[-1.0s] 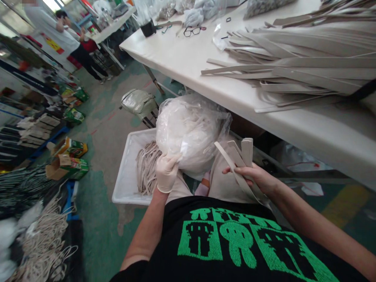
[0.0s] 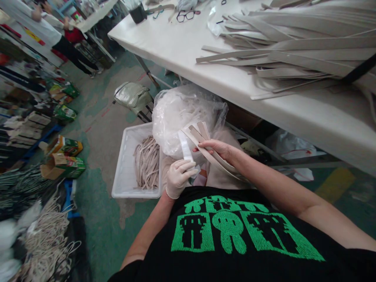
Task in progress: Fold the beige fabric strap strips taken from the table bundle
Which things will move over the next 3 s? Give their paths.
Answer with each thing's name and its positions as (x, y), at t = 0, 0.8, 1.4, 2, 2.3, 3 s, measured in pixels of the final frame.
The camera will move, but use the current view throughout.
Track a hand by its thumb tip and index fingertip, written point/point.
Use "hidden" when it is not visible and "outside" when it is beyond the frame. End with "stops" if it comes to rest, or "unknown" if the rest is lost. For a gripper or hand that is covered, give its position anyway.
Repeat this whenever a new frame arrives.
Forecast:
bunch of beige straps: hidden (206, 134) (209, 133) (236, 134) (256, 169) (235, 169)
beige fabric strap: hidden (211, 155) (214, 154) (232, 153) (233, 175) (222, 174)
clear plastic sleeve: (186, 147) (188, 139) (203, 157) (191, 159) (195, 155) (196, 151)
left hand: (191, 173)/(198, 173) (178, 162)/(180, 155) (209, 172)/(210, 172) (201, 173)/(203, 174) (199, 156)/(204, 158) (214, 167)/(216, 166)

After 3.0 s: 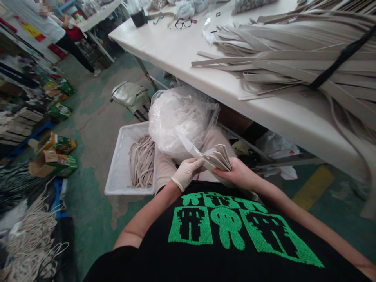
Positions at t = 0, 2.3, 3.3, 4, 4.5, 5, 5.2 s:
bunch of beige straps: (222, 160) (196, 166) (201, 156) (190, 170) (222, 162) (210, 138) (206, 127)
beige fabric strap: (210, 165) (164, 174) (178, 166) (165, 167) (174, 184) (167, 200) (172, 200)
clear plastic sleeve: (188, 144) (139, 170) (157, 163) (164, 173) (169, 178) (162, 190) (167, 193)
left hand: (203, 158)/(206, 159) (146, 167)/(151, 163) (168, 161)/(172, 157) unknown
right hand: (212, 171)/(219, 176) (189, 179)/(197, 181) (193, 171)/(200, 174) (185, 172)/(180, 171) (198, 181)/(202, 182) (195, 154)/(191, 155) (193, 141)/(186, 137)

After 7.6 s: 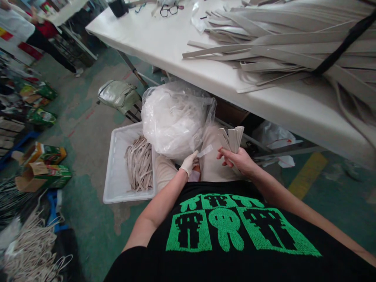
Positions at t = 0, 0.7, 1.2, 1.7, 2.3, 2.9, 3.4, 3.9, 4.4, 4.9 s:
bunch of beige straps: (234, 142) (190, 144) (184, 137) (187, 124) (208, 139) (221, 149) (225, 162) (198, 167) (177, 179) (184, 174)
beige fabric strap: hidden hidden hidden hidden (202, 154) (203, 160) (198, 166) (172, 177) (126, 209) (161, 186)
clear plastic sleeve: (204, 151) (187, 158) (182, 154) (189, 156) (183, 156) (183, 151) (166, 151) (145, 167) (40, 273) (137, 186)
left hand: (200, 150)/(202, 154) (197, 163)/(197, 162) (187, 154)/(186, 146) (198, 171)/(199, 168) (182, 152)/(182, 157) (190, 151)/(192, 153) (184, 155)/(183, 155) (165, 177)/(171, 169) (135, 200)/(141, 191) (151, 183)/(155, 179)
right hand: (219, 150)/(218, 153) (183, 154)/(187, 155) (182, 151)/(184, 150) (183, 139)/(184, 138) (197, 150)/(205, 155) (209, 161)/(211, 160) (215, 178)/(221, 181) (186, 185)/(199, 187) (174, 196)/(184, 196) (178, 192)/(189, 191)

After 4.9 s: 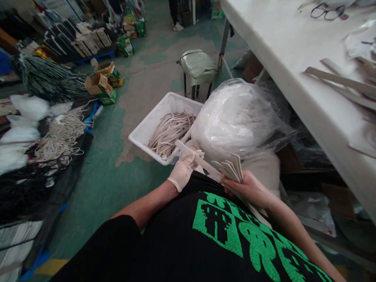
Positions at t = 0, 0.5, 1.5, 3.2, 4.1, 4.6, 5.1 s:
bunch of beige straps: (233, 170) (241, 168) (251, 170) (262, 181) (299, 146) (290, 148) (327, 161)
beige fabric strap: (203, 163) (205, 157) (220, 162) (219, 164) (223, 193) (262, 156) (257, 168)
clear plastic sleeve: (183, 147) (185, 144) (202, 146) (205, 152) (214, 180) hidden hidden
left hand: (197, 154)/(199, 153) (214, 161)/(217, 162) (221, 157)/(224, 158) (230, 173)/(237, 189) (233, 158)/(234, 156) unknown
right hand: (217, 179)/(222, 186) (225, 176)/(228, 182) (232, 175)/(233, 183) (240, 183)/(237, 185) (277, 145)/(259, 135) (273, 146)/(255, 147) (291, 155)/(274, 160)

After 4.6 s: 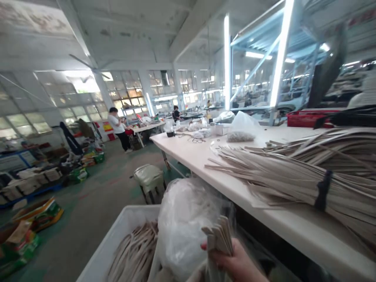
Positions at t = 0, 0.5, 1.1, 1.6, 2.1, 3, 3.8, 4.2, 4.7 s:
bunch of beige straps: (222, 239) (238, 244) (228, 245) (230, 275) (228, 276) (231, 266) (205, 259) (199, 262) (201, 253)
beige fabric strap: (211, 265) outside outside (103, 237) hidden hidden hidden hidden hidden
clear plastic sleeve: hidden hidden outside (102, 244) hidden hidden hidden hidden hidden
clear plastic sleeve: hidden hidden hidden hidden hidden (171, 236) (191, 272) (191, 278) outside
right hand: (208, 248)/(204, 252) (217, 255)/(220, 264) (214, 256)/(217, 259) outside outside (219, 279)/outside (194, 269)/outside outside (197, 275)/(204, 279)

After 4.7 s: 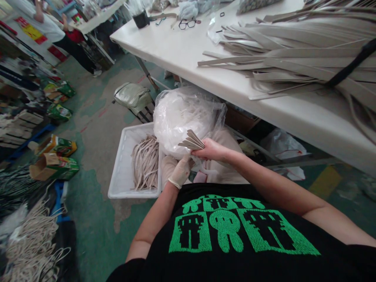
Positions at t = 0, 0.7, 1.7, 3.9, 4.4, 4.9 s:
bunch of beige straps: (194, 143) (212, 121) (203, 145) hidden hidden (187, 157)
clear plastic sleeve: (193, 158) (197, 152) (98, 167) hidden hidden hidden
right hand: (192, 155)/(197, 155) (203, 133)/(203, 135) (195, 154)/(200, 159) unknown

